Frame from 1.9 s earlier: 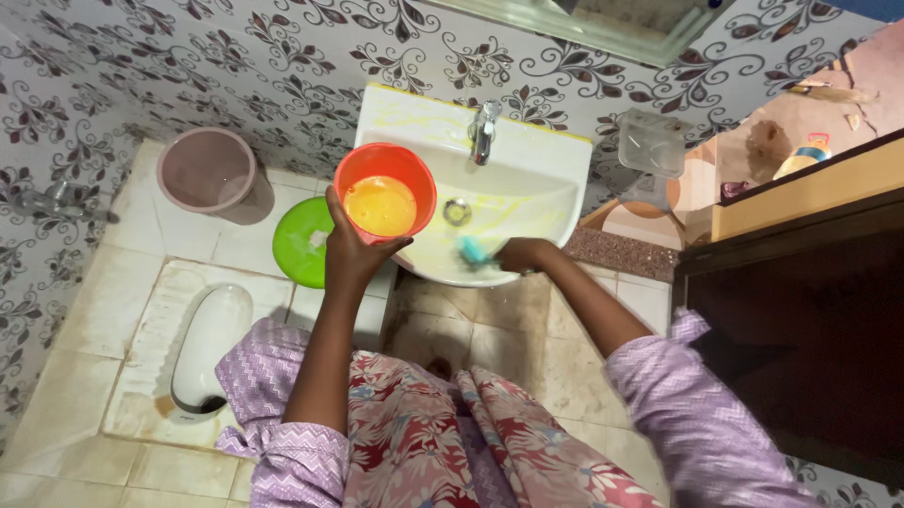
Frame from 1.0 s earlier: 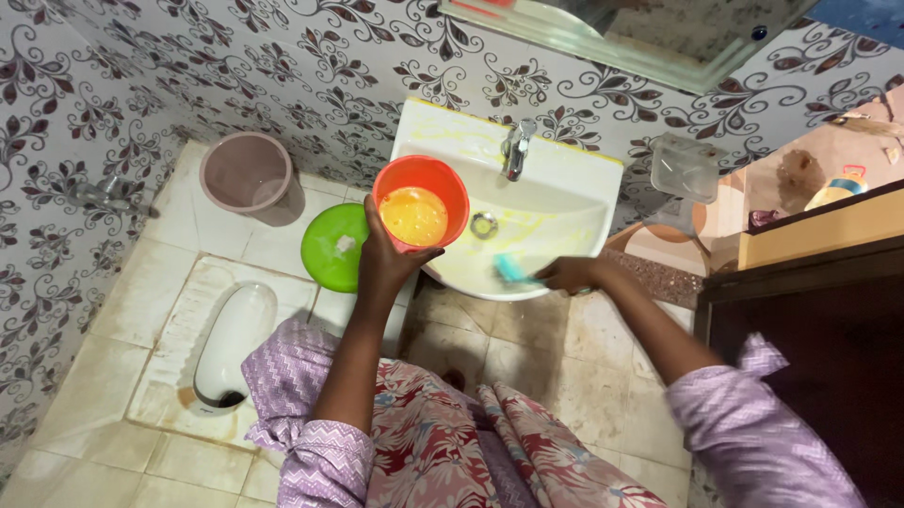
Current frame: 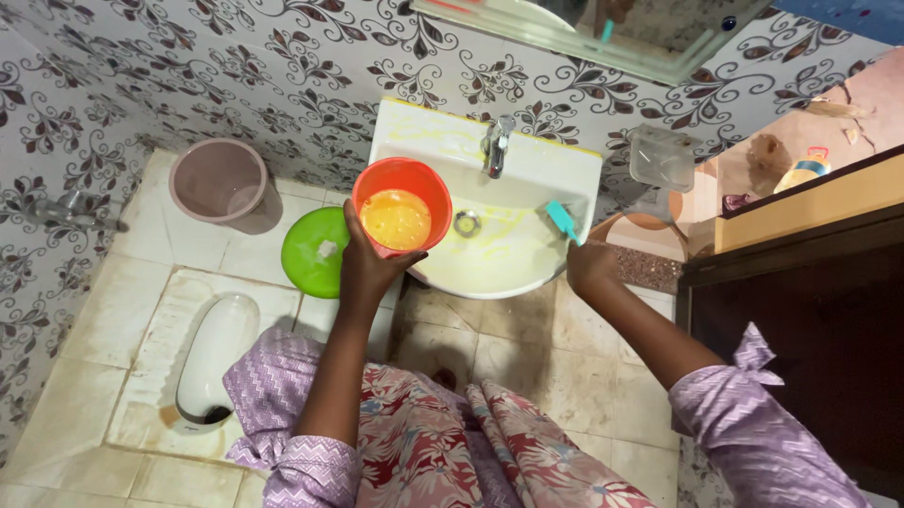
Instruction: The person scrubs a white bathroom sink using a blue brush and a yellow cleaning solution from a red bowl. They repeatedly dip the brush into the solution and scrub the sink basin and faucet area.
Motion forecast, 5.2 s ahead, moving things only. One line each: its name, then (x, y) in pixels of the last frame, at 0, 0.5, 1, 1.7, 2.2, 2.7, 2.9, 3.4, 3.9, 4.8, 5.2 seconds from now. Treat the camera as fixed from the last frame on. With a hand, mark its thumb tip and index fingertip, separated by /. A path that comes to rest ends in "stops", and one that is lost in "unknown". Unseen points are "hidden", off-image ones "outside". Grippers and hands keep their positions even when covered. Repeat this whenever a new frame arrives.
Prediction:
blue scrub brush: (571, 231) (569, 239) (567, 247) (568, 246) (530, 233) (482, 267) (507, 228) (429, 226) (414, 237) (515, 234) (506, 274)
right hand: (573, 256)/(577, 254) (580, 270)/(579, 257) (590, 278)/(585, 273) (590, 266)/(586, 262) (547, 248)/(535, 239) (507, 283)/(498, 271) (519, 245)/(517, 232) (457, 254)/(447, 232) (438, 264)/(425, 243) (536, 270)/(536, 247) (531, 284)/(521, 272)

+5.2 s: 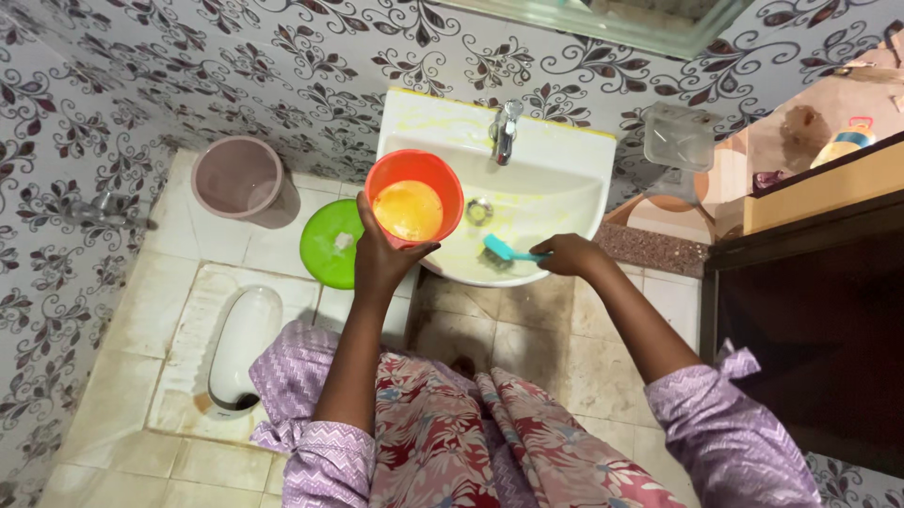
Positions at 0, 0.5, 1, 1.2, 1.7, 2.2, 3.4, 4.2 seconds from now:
blue scrub brush: (518, 255) (450, 250) (506, 232) (441, 245) (461, 260) (528, 256) (486, 271) (536, 256)
right hand: (545, 266)/(535, 253) (469, 266)/(466, 257) (515, 249)/(511, 239) (461, 260)/(458, 255) (482, 277)/(478, 267) (551, 275)/(547, 276) (511, 296)/(502, 279) (559, 270)/(553, 265)

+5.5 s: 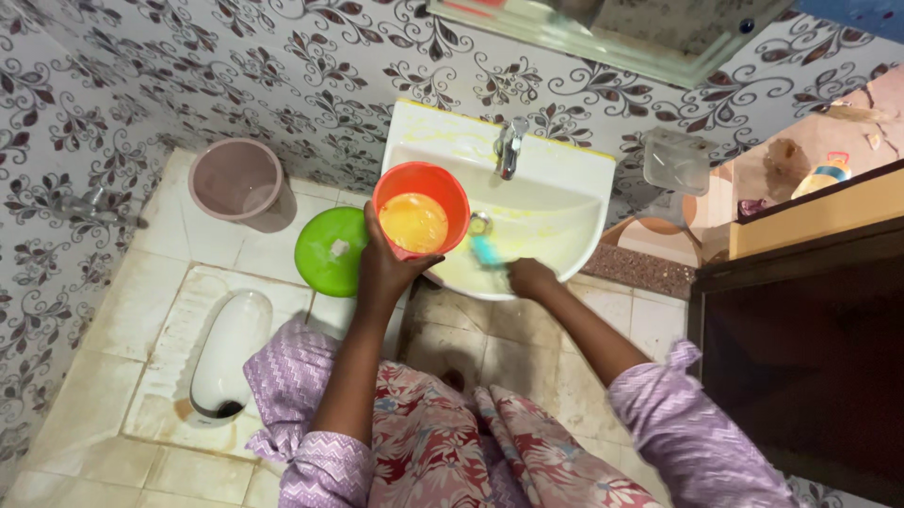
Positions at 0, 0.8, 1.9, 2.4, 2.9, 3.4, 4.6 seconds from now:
blue scrub brush: (494, 261) (545, 230) hidden (531, 248) (547, 242) hidden hidden
right hand: (509, 281)/(501, 269) (552, 268)/(554, 252) (449, 262)/(446, 257) (538, 274)/(542, 264) (548, 281)/(562, 265) (464, 290)/(448, 274) (462, 278)/(453, 267)

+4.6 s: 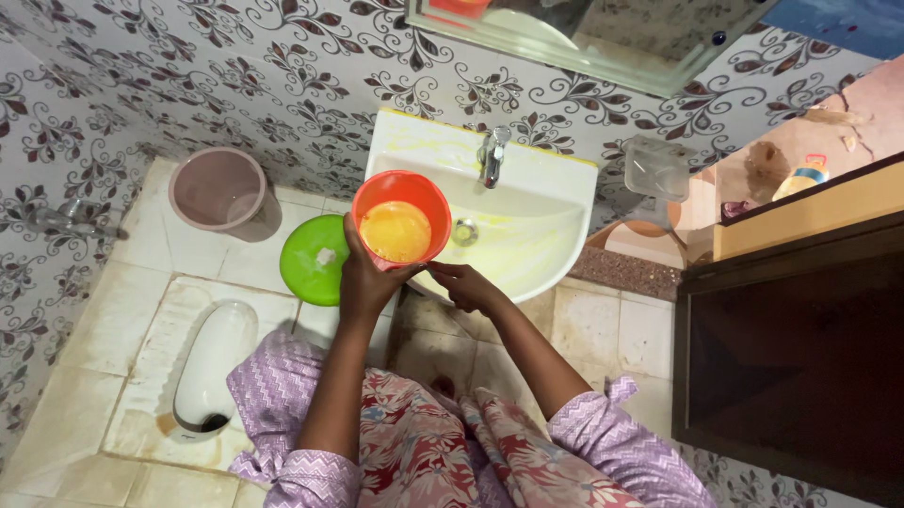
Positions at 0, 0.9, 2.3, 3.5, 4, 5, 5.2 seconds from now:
blue scrub brush: hidden (516, 268) (520, 282) (430, 273) (490, 270) (500, 273) (550, 239)
right hand: (450, 286)/(441, 276) (526, 290)/(521, 279) (542, 296)/(539, 296) (454, 300)/(449, 287) (499, 292)/(491, 274) (511, 293)/(518, 277) (562, 262)/(560, 254)

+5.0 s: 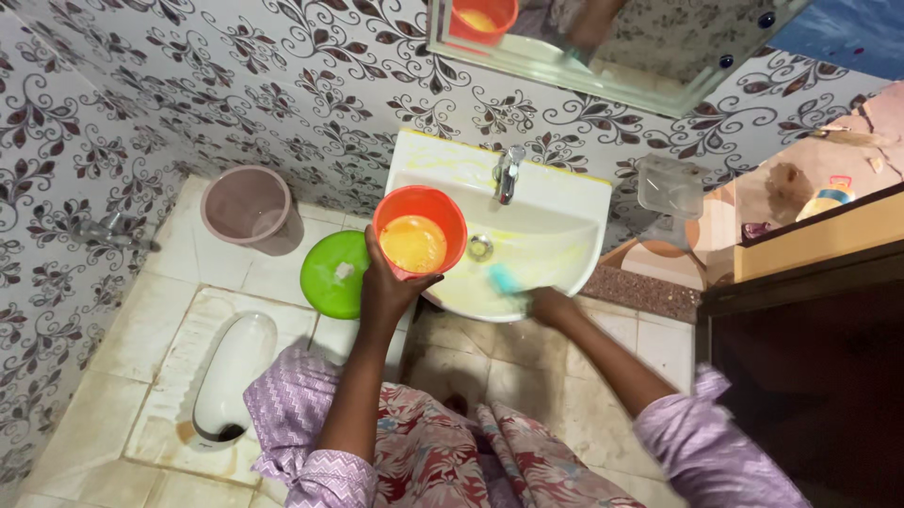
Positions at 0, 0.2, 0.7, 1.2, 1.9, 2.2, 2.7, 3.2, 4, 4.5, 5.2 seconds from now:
blue scrub brush: (514, 289) (566, 258) (549, 276) (447, 291) (458, 293) (555, 265) (548, 273) (467, 291) (524, 289) (451, 296) (448, 294)
right hand: (525, 309)/(532, 294) (577, 280)/(575, 273) (560, 294)/(558, 296) (460, 309)/(454, 294) (469, 314)/(468, 305) (554, 300)/(557, 281) (551, 308)/(559, 301) (481, 311)/(479, 298) (532, 310)/(534, 298) (471, 311)/(464, 302) (469, 309)/(462, 299)

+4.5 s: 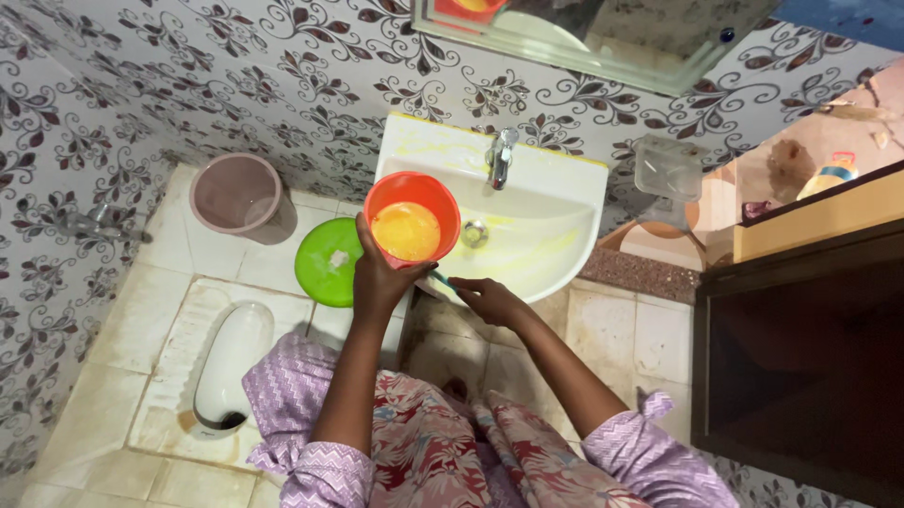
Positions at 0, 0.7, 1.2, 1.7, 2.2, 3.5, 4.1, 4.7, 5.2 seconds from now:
blue scrub brush: (444, 281) (440, 279) (443, 280) (528, 262) (577, 237) (562, 239) (554, 247) (518, 276) (455, 287)
right hand: (464, 296)/(457, 286) (462, 293)/(455, 283) (464, 298)/(457, 287) (530, 295)/(542, 285) (590, 259)/(587, 254) (572, 264)/(569, 254) (555, 280)/(556, 262) (522, 295)/(523, 286) (474, 308)/(467, 295)

